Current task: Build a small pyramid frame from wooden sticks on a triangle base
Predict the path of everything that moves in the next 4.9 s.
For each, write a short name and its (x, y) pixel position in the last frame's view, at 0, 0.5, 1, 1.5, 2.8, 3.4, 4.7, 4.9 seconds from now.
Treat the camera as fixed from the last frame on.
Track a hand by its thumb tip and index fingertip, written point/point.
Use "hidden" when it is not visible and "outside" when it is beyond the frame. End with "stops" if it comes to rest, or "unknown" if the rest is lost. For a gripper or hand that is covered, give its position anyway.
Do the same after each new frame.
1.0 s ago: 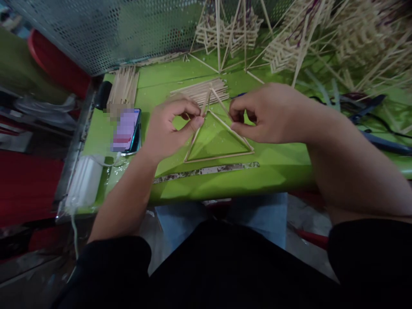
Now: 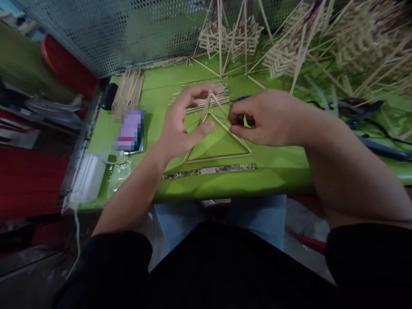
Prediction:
left hand: (216, 127)/(215, 88) (217, 126)/(214, 92) (211, 125)/(209, 103) (216, 125)/(215, 103) (211, 132)/(215, 104) (213, 130)/(215, 106) (209, 130)/(213, 107) (209, 133)/(212, 106)
right hand: (233, 131)/(236, 132) (235, 131)/(243, 132) (230, 133)/(237, 134) (231, 135)/(237, 134) (231, 136)/(236, 134) (222, 114)/(218, 102) (219, 115)/(222, 117) (219, 114)/(221, 116)

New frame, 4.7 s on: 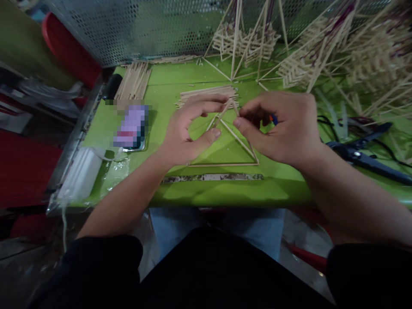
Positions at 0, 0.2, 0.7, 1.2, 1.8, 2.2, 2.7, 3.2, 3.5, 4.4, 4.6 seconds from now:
left hand: (221, 137)/(229, 112) (221, 140)/(228, 111) (218, 128)/(221, 117) (220, 123)/(219, 122) (206, 111)/(205, 118) (199, 113)/(199, 119) (200, 124)/(199, 126) (194, 120)/(197, 122) (189, 116)/(194, 118) (215, 129)/(206, 133) (214, 129)/(206, 134)
right hand: (235, 121)/(236, 123) (234, 120)/(235, 123) (232, 123)/(233, 122) (236, 118)/(241, 125) (257, 137)/(256, 135) (264, 152)/(261, 145) (260, 164)/(255, 162) (259, 163)/(255, 163) (259, 162)/(255, 164) (258, 165)/(254, 166) (257, 165)/(253, 166)

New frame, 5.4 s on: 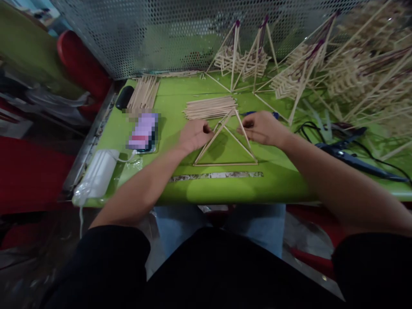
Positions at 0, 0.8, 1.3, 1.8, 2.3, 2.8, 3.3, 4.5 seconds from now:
left hand: (212, 134)/(209, 136) (212, 135)/(210, 137) (212, 136)/(210, 137) (213, 136)/(211, 138) (204, 119)/(200, 124) (193, 206)/(215, 186) (230, 128)/(233, 110) (233, 129)/(237, 108)
right hand: (236, 132)/(242, 135) (224, 130)/(232, 135) (230, 131)/(234, 137) (227, 133)/(231, 137) (227, 132)/(233, 134) (245, 114)/(246, 124) (237, 127)/(239, 131) (238, 128)/(241, 132)

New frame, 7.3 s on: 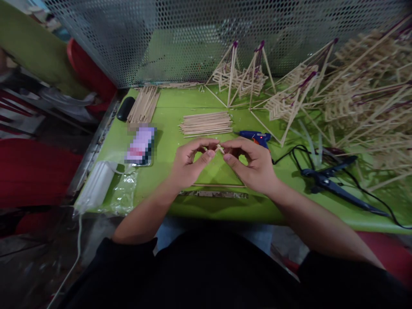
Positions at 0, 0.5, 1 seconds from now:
left hand: (218, 156)/(220, 143) (206, 148)/(209, 138) (125, 172)/(116, 163)
right hand: (223, 156)/(219, 147) (233, 154)/(231, 144) (268, 125)/(263, 123)

